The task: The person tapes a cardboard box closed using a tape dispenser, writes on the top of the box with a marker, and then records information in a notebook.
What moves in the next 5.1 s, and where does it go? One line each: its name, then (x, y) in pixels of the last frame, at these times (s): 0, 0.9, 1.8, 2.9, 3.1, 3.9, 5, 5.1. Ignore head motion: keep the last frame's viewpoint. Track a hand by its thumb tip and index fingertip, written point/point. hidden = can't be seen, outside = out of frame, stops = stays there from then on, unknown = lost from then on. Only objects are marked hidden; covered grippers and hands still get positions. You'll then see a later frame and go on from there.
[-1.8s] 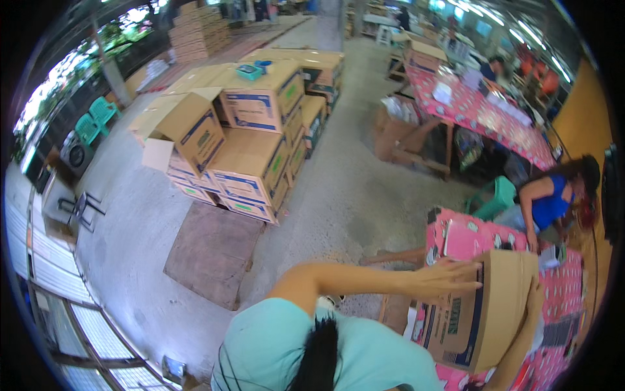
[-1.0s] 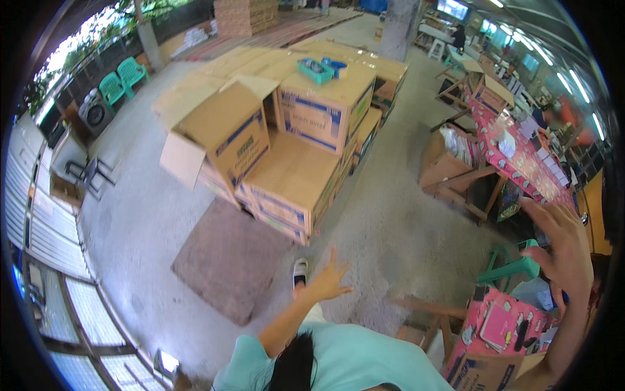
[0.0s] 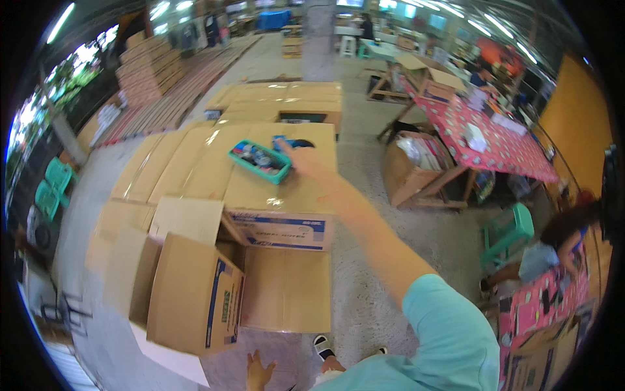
blue handheld packing tape dispenser: (293, 146) (533, 379) hidden hidden hidden hidden hidden hidden
left hand: (276, 364)/(257, 349) (504, 376)/(523, 357) (557, 358)/(562, 353) (558, 359)/(561, 353) unknown
right hand: (294, 163)/(283, 137) (522, 387)/(524, 379) unknown

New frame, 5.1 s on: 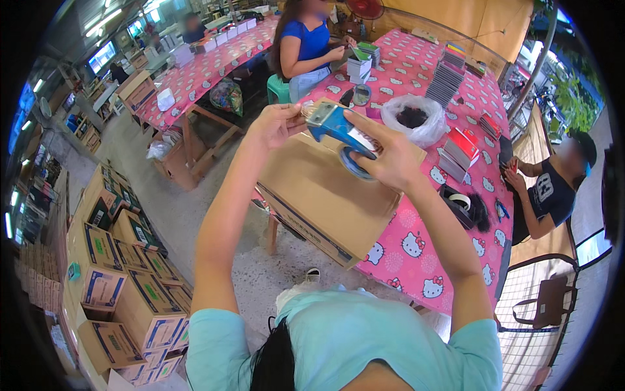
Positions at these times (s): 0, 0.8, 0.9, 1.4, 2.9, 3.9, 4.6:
brown HOTS pocket memo cardboard box: (332, 191) (332, 191) (332, 191) (332, 191) (331, 193) (333, 179) (326, 178)
blue handheld packing tape dispenser: (344, 137) (342, 138) (342, 139) (340, 135) (307, 126) (428, 243) (434, 248)
left hand: (300, 112)/(306, 114) (310, 113)/(305, 115) (311, 113)/(308, 116) (306, 102)/(304, 108) (297, 133)/(304, 132) (385, 249)/(404, 205) (407, 268)/(400, 235)
right hand: (359, 159)/(348, 117) (359, 158)/(348, 116) (360, 160)/(348, 117) (358, 156)/(347, 115) (314, 133)/(305, 115) (433, 264)/(424, 235) (430, 265)/(428, 248)

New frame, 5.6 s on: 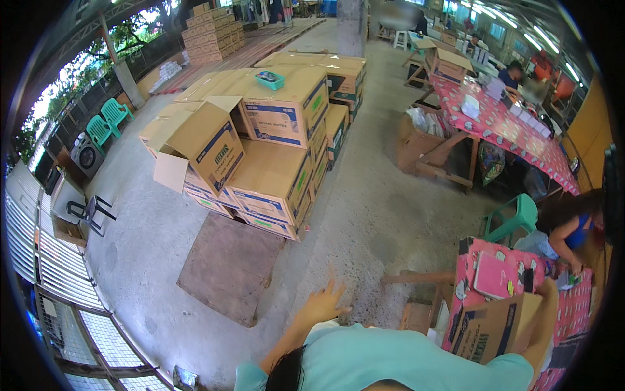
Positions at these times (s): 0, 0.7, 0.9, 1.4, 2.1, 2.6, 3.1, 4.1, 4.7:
red pen: hidden hidden hidden hidden hidden (265, 81) (283, 61) (356, 93) (378, 142)
left hand: (350, 307)/(344, 281) (287, 174)/(275, 162) (277, 158)/(263, 151) (260, 159)/(245, 157) (270, 123)/(260, 117) (271, 84)/(264, 77) (271, 83)/(267, 80) (274, 74)/(274, 69) (273, 81)/(274, 79)
right hand: (535, 272)/(538, 278) (307, 90)/(307, 89) (280, 74)/(280, 75) (280, 81)/(277, 77) (278, 84)/(273, 78) (281, 88)/(278, 82) (284, 57)/(284, 50) (361, 90)/(359, 87) (389, 136)/(391, 132)

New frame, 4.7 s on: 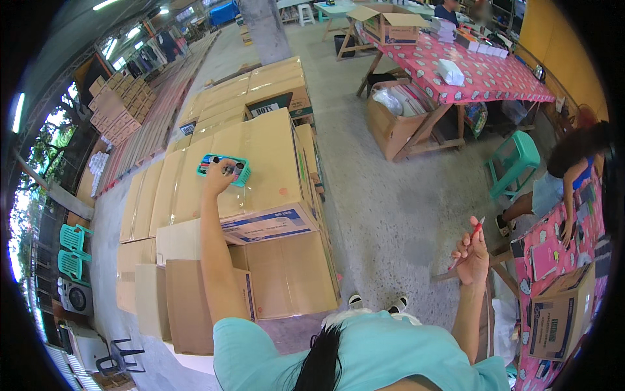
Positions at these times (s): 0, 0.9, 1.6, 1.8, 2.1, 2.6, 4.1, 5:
brown HOTS pocket memo cardboard box: (561, 315) (561, 315) (561, 315) (561, 315) (561, 315) (561, 315) (577, 324) hidden
red pen: (467, 244) (507, 278) (545, 356) hidden hidden hidden hidden hidden
pink and grey stamp: (227, 168) hidden (548, 344) (551, 368) (553, 366) hidden hidden hidden
grey stamp cap: hidden hidden (546, 330) (552, 346) (554, 357) hidden (560, 284) (574, 282)
left hand: (235, 170)/(233, 165) (310, 129)/(305, 119) (552, 323)/(555, 322) (558, 336)/(558, 340) (557, 355)/(559, 352) unknown
right hand: (480, 233)/(475, 219) (515, 267)/(511, 256) (547, 348)/(550, 340) (550, 368)/(554, 364) unknown

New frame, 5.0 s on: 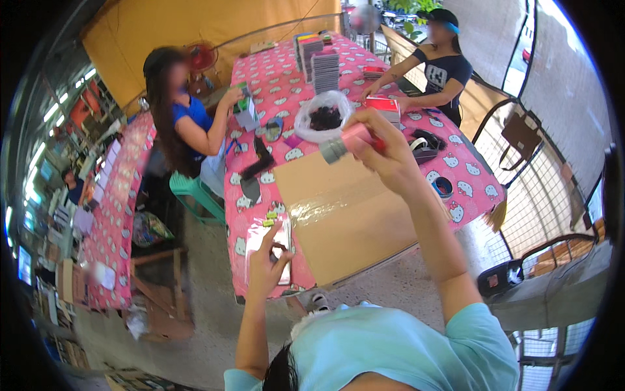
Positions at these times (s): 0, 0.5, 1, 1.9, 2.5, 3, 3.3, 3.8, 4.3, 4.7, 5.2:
brown HOTS pocket memo cardboard box: (353, 215) (341, 212) (339, 222) stops
red pen: (374, 144) (278, 145) (288, 169) (284, 194) (267, 305) (260, 383) outside hidden hidden hidden hidden
pink and grey stamp: (346, 143) (280, 153) (289, 175) (274, 200) (283, 322) (291, 379) outside outside hidden hidden hidden
grey stamp cap: (276, 253) (286, 233) (260, 222) (269, 208) (284, 372) outside outside outside hidden hidden hidden
left hand: (293, 254)/(276, 225) (303, 233)/(296, 205) (253, 220)/(262, 206) (251, 206)/(269, 189) (260, 217)/(272, 211) (266, 387)/(261, 379) outside unknown
right hand: (356, 140)/(352, 123) (277, 153)/(273, 145) (285, 170)/(285, 159) (274, 205)/(256, 185) (270, 156)/(265, 136) (261, 383)/outside outside unknown

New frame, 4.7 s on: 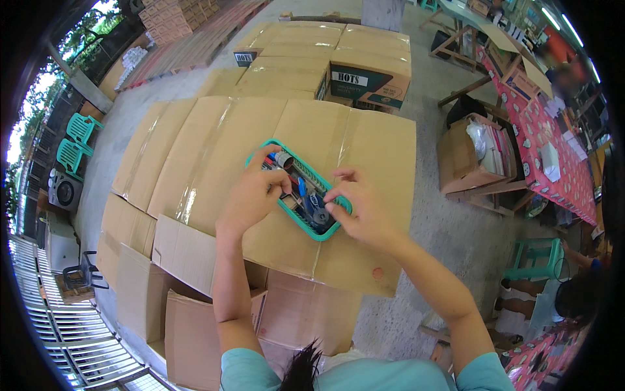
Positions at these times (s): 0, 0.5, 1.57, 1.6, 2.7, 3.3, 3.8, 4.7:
blue ballpoint pen: (304, 190) (304, 190) (367, 173) (388, 188) hidden hidden hidden hidden
left hand: (274, 189)/(285, 187) (297, 199)/(305, 190) (294, 204)/(300, 183) (291, 199)/(294, 173) unknown
right hand: (328, 213)/(330, 201) (341, 197)/(337, 182) (371, 174)/(369, 169) (392, 178)/(389, 176) unknown

